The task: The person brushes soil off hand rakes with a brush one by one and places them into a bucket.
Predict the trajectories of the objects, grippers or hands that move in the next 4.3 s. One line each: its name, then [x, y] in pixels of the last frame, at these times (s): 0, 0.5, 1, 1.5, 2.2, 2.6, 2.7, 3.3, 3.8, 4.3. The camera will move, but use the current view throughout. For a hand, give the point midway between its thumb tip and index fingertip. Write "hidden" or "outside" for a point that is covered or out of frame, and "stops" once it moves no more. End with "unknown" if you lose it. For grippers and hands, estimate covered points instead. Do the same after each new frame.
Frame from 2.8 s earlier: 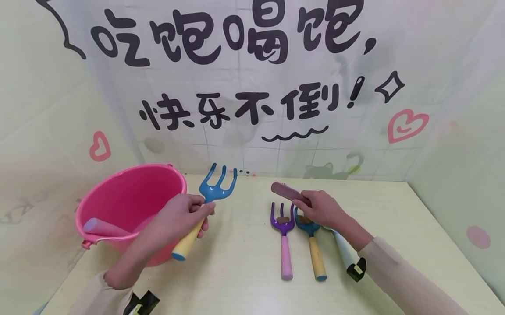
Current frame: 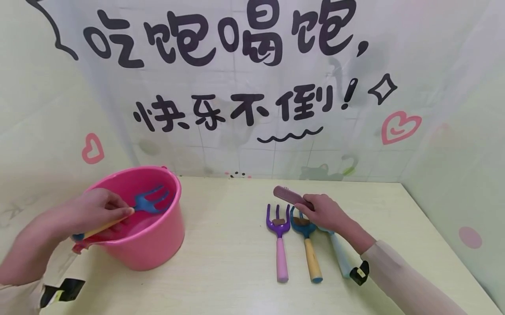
blue hand rake with yellow handle: [125, 213] [135, 218] [132, 222] [129, 227] [119, 235] stops
left hand: [126, 218] [131, 220] [132, 219] [124, 221] [120, 217] [137, 191] [141, 188] [184, 195] [226, 211] [252, 232]

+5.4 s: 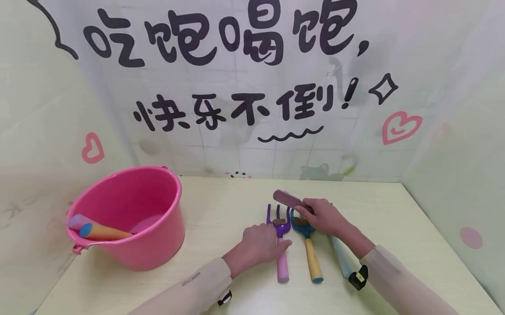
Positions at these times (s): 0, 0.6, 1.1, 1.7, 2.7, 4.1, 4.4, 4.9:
purple hand rake with pink handle: [281, 240] [281, 239] [277, 239] [276, 239] [272, 235] [247, 223] stops
mauve cleaning brush: [293, 201] [291, 201] [292, 202] [292, 203] [292, 202] [279, 198] [262, 202] [256, 208]
left hand: [274, 245] [276, 243] [270, 246] [270, 245] [265, 235] [244, 226] stops
right hand: [293, 213] [291, 212] [292, 213] [292, 214] [292, 213] [280, 210] [264, 212] [258, 216]

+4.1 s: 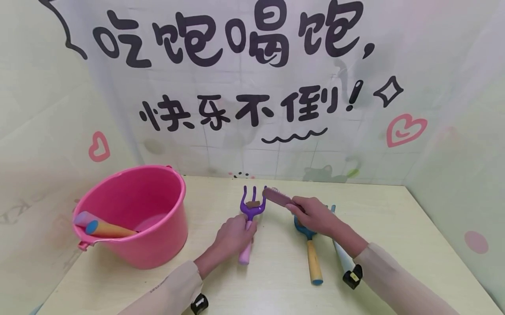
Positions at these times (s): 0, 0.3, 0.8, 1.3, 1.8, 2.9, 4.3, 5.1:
purple hand rake with pink handle: [250, 224] [250, 225] [249, 225] [249, 224] [248, 224] [250, 223] [244, 221] [231, 220]
mauve cleaning brush: [282, 199] [265, 203] [259, 209] [258, 207] [259, 203] [264, 191] [281, 186] [292, 187]
left hand: [247, 227] [248, 227] [247, 228] [247, 225] [246, 226] [249, 223] [244, 223] [232, 222]
right hand: [283, 211] [267, 213] [261, 217] [260, 216] [260, 213] [265, 199] [280, 196] [290, 199]

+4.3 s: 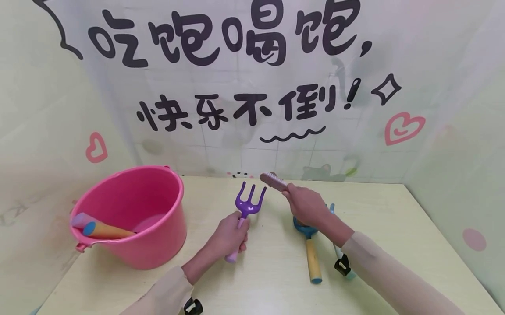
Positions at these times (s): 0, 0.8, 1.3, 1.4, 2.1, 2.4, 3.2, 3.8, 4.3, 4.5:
purple hand rake with pink handle: [242, 220] [229, 220] [217, 218] [215, 218] [206, 211] [206, 210] [196, 200] [170, 195] [148, 199] [139, 200]
mauve cleaning brush: [279, 186] [291, 186] [293, 189] [294, 190] [296, 192] [296, 193] [295, 194] [295, 195] [297, 194] [300, 194]
left hand: [243, 222] [230, 222] [218, 221] [217, 220] [208, 214] [209, 214] [202, 202] [176, 197] [153, 204] [145, 206]
right hand: [279, 195] [289, 198] [292, 202] [293, 202] [296, 205] [296, 205] [295, 206] [295, 207] [297, 206] [299, 205]

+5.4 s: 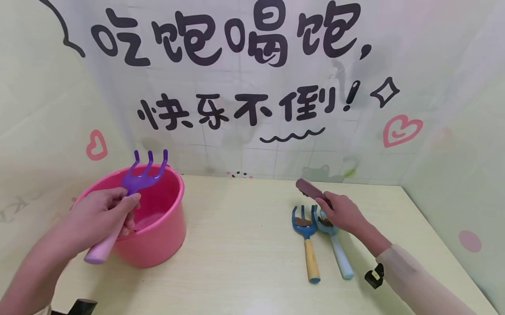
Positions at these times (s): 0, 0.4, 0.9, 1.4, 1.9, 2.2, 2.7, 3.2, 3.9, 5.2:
purple hand rake with pink handle: [126, 201] [122, 200] [119, 201] [118, 208] [121, 212] [127, 213] [130, 213] [130, 215] [132, 216] hidden
mauve cleaning brush: [314, 192] [317, 193] [318, 193] [319, 194] [320, 194] [319, 195] [317, 197] [311, 201] [306, 205] [303, 207]
left hand: [134, 207] [128, 208] [125, 210] [124, 217] [125, 222] [128, 222] [133, 221] stops
right hand: [312, 205] [314, 205] [316, 206] [317, 206] [317, 207] [318, 208] [316, 209] [311, 213] [307, 216] [304, 219]

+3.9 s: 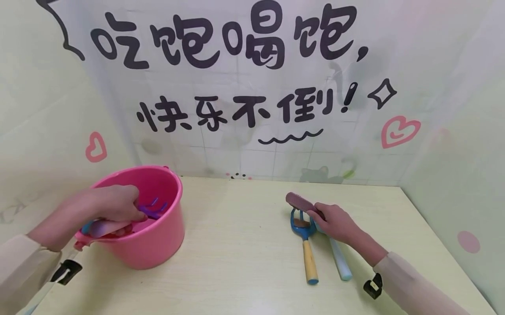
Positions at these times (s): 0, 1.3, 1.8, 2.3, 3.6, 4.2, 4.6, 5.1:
purple hand rake with pink handle: [130, 217] hidden hidden [132, 229] stops

